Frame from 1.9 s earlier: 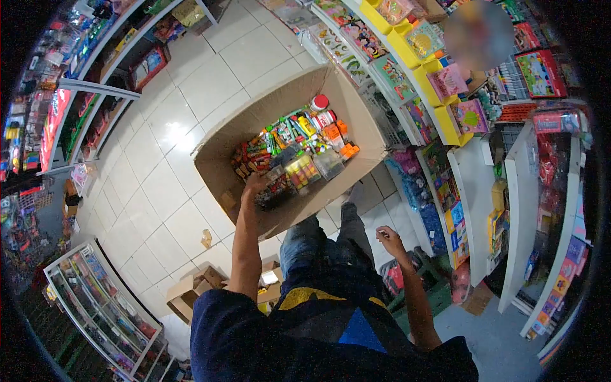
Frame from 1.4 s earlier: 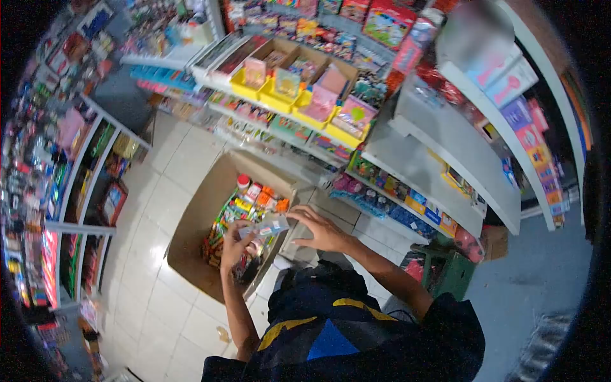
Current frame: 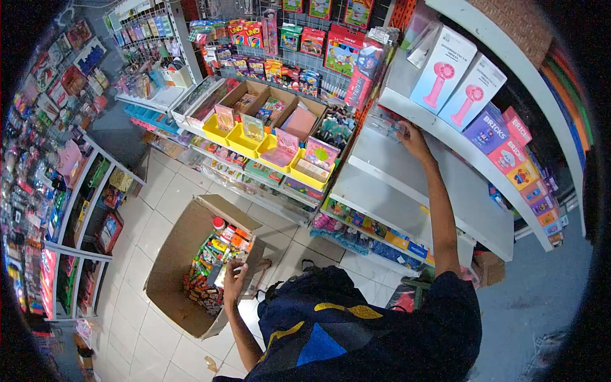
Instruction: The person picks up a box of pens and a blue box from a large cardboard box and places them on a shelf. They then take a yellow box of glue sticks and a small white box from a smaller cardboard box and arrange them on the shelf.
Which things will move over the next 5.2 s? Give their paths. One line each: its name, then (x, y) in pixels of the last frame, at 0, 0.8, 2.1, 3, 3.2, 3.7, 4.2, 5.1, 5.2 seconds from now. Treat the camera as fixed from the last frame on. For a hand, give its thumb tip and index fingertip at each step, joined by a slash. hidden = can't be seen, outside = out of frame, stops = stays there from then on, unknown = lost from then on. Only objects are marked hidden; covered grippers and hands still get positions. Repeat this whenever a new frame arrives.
slim clear plastic case with dark base: (216, 274) (216, 274) (216, 274) (216, 274) (216, 274) (216, 274) (216, 274) (206, 276) (200, 274)
slim clear plastic case: (226, 305) (226, 305) (226, 305) (226, 305) (226, 305) (226, 305) (208, 307) (202, 304) (202, 304)
left hand: (246, 266)/(240, 262) (249, 267)/(242, 263) (243, 270)/(236, 265) (206, 332)/(193, 322) (206, 330)/(196, 322) (205, 331)/(201, 325) stops
right hand: (395, 134)/(399, 123) (397, 139)/(400, 123) (398, 134)/(407, 120) (215, 285)/(215, 281) (215, 295)/(214, 292) (233, 300)/(233, 297) (214, 298)/(204, 294) (207, 279)/(200, 272) (197, 277)/(195, 268)

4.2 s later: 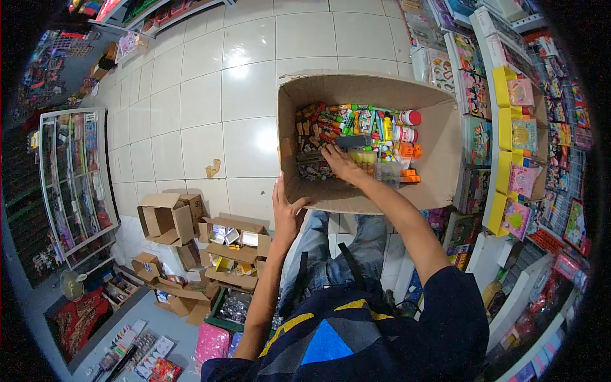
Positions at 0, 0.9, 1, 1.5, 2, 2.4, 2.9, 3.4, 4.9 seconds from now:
slim clear plastic case with dark base: (353, 141) (349, 138) (351, 132) (353, 127) (338, 143) (321, 155) (319, 156) (356, 163) (519, 314)
slim clear plastic case: (313, 163) (317, 160) (317, 160) (317, 160) (317, 160) (317, 160) (314, 165) (358, 182) (522, 331)
left hand: (306, 207)/(310, 200) (305, 208)/(308, 200) (306, 208)/(309, 200) (305, 208)/(308, 202) (303, 209)/(307, 202) (302, 209)/(306, 202) (303, 210)/(308, 203) (325, 227)/(316, 201) (487, 286)/(499, 273)
right hand: (331, 166)/(325, 150) (349, 143)/(349, 129) (346, 134)/(352, 122) (354, 123)/(350, 120) (340, 154)/(343, 134) (326, 163)/(326, 145) (330, 168)/(331, 157) (357, 192)/(363, 171) (504, 332)/(513, 327)

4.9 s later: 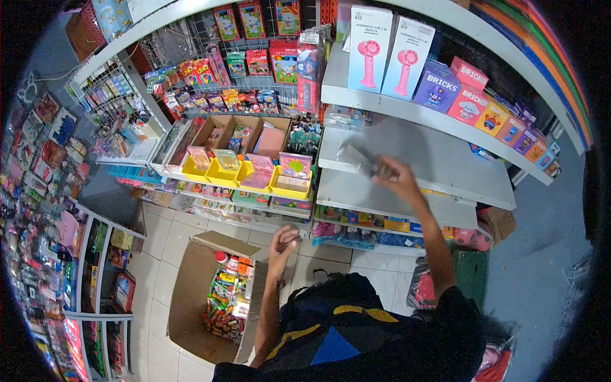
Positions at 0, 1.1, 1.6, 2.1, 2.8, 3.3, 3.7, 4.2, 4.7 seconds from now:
slim clear plastic case with dark base: (361, 157) (351, 117) (348, 119) (348, 118) (347, 116) (342, 121) stops
slim clear plastic case: (355, 162) (349, 122) (346, 124) (346, 123) (345, 122) hidden hidden hidden hidden
left hand: (296, 242)/(289, 225) (287, 262)/(281, 256) (290, 263)/(285, 259) (292, 266)/(287, 262) (288, 270)/(284, 269) (277, 293)/(272, 291) (242, 345)/(224, 351) (237, 359)/(225, 359) (234, 359)/(222, 360)
right hand: (375, 182)/(379, 159) (377, 123)/(378, 111) (377, 122)/(377, 111) (376, 122)/(375, 111) (373, 123)/(372, 111) (338, 154)/(331, 142) (318, 279)/(317, 277) (322, 274)/(323, 270) (227, 308)/(225, 301)

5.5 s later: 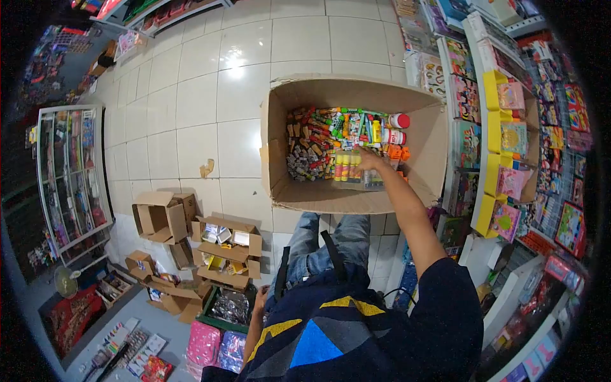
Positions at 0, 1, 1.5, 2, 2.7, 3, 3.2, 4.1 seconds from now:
clear box of yellow glue sticks: (347, 166) (343, 165) (378, 147) (425, 234) (519, 325) (520, 313) (523, 310) (523, 297)
left hand: (270, 287)/(268, 284) (275, 262)/(275, 258) (250, 213)/(246, 209) (305, 170)/(301, 161) (383, 223)/(384, 215) (370, 218)/(372, 209) (373, 227)/(377, 217) (365, 223)/(370, 199)
right hand: (354, 174)/(355, 148) (342, 167)/(342, 149) (400, 151)/(387, 145) (437, 254)/(438, 234) (513, 328)/(524, 339) (513, 317)/(528, 321) (515, 314)/(530, 320) (506, 303)/(521, 305)

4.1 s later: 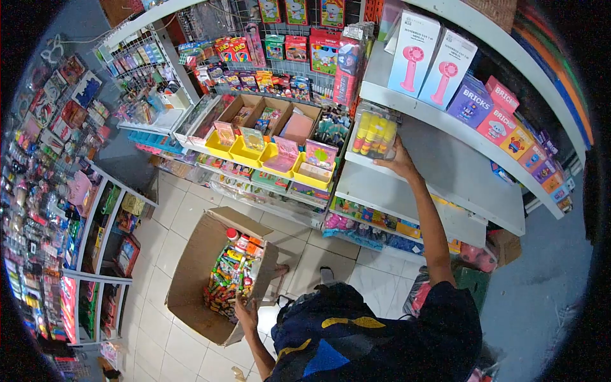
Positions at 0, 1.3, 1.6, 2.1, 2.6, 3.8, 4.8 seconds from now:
wide clear plastic box with dark base: (257, 272) (257, 272) (257, 272) (258, 271) (233, 276) (248, 265) (373, 225)
left hand: (255, 301)/(238, 293) (231, 329)/(216, 331) (233, 354)/(228, 360) outside outside (269, 281)/(224, 266) (368, 251)/(370, 242)
right hand: (375, 162)/(389, 132) (341, 200)/(354, 188) (232, 266)/(227, 259) (254, 282)/(250, 260) (233, 277)/(231, 267) (256, 288)/(260, 241) (377, 237)/(391, 215)

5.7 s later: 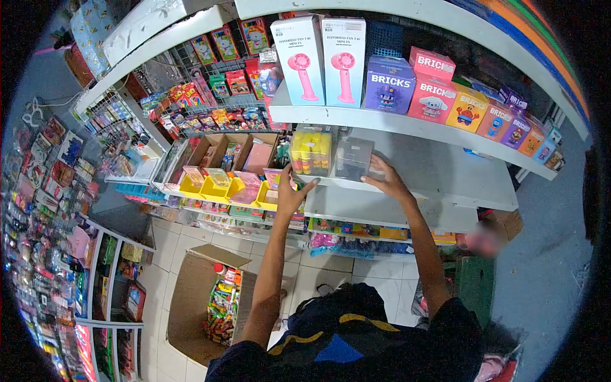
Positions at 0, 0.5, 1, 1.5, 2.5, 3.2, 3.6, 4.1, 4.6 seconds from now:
left hand: (315, 183)/(292, 164) (300, 175)/(292, 164) (297, 176)/(291, 166) (293, 263)/(291, 260) (356, 375)/(361, 373) (379, 375)/(380, 370) (368, 372)/(370, 366) outside outside
right hand: (364, 180)/(369, 155) (359, 178)/(363, 153) (358, 177)/(363, 152) (362, 177)/(382, 155) (301, 298)/(301, 295) outside outside outside outside

